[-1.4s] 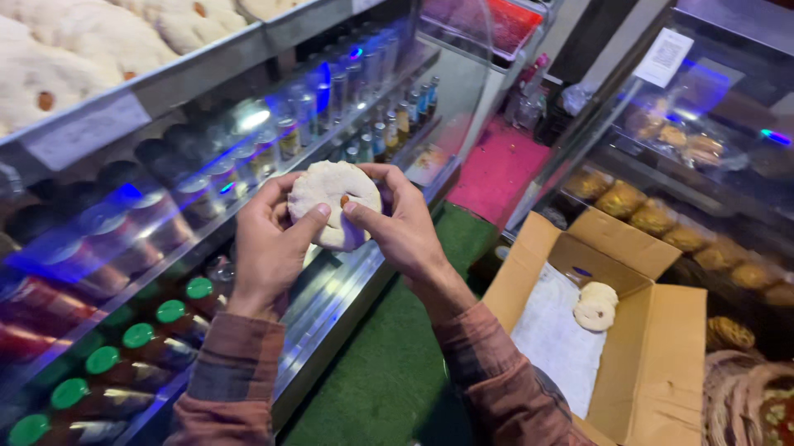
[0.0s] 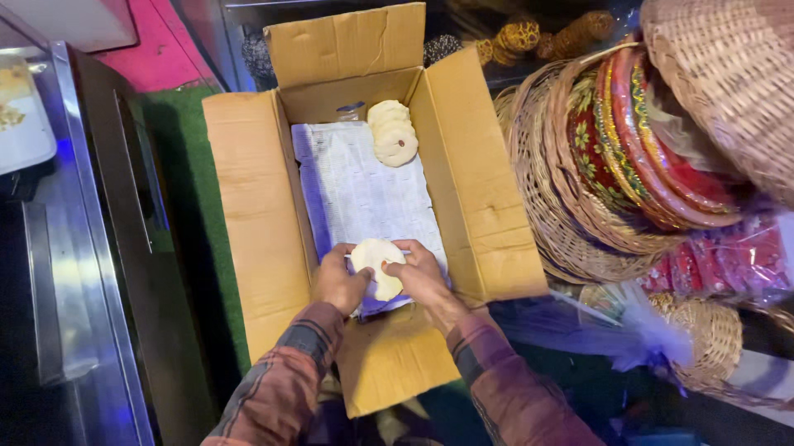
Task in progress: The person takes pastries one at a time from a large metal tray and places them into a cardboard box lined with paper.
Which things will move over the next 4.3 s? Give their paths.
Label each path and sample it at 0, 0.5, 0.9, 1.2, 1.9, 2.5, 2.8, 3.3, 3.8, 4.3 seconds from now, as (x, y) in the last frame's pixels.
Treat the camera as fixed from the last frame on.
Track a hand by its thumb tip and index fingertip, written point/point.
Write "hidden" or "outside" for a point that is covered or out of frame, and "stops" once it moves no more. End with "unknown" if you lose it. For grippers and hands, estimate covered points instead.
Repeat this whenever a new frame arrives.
round white pastry with almond: (377, 268) (384, 211) (391, 175) (393, 165) stops
left hand: (369, 270)/(360, 254) (379, 213)/(376, 204) (385, 179)/(383, 166) (385, 169)/(386, 157) (385, 170)/(381, 156) (387, 171)/(382, 162) (387, 173)/(382, 164) stops
right hand: (383, 268)/(389, 248) (388, 213)/(398, 205) (395, 180)/(401, 180) (401, 173)/(406, 173) (402, 168)/(415, 166) (398, 171)/(412, 174) (398, 171)/(413, 172) (397, 177)/(410, 176) (398, 173)/(413, 170) (398, 180)/(411, 179)

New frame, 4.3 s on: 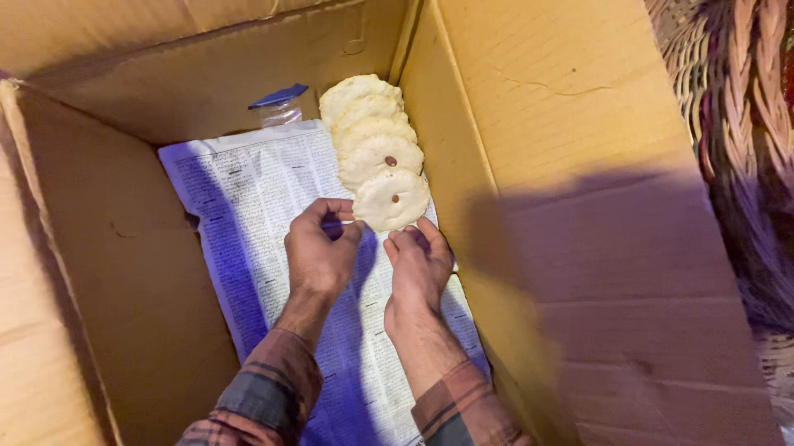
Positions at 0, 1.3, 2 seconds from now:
left hand: (360, 225)/(356, 209) (360, 232)/(343, 209) (354, 341)/(353, 321)
right hand: (392, 231)/(418, 220) (394, 246)/(413, 233) (372, 313)/(374, 293)

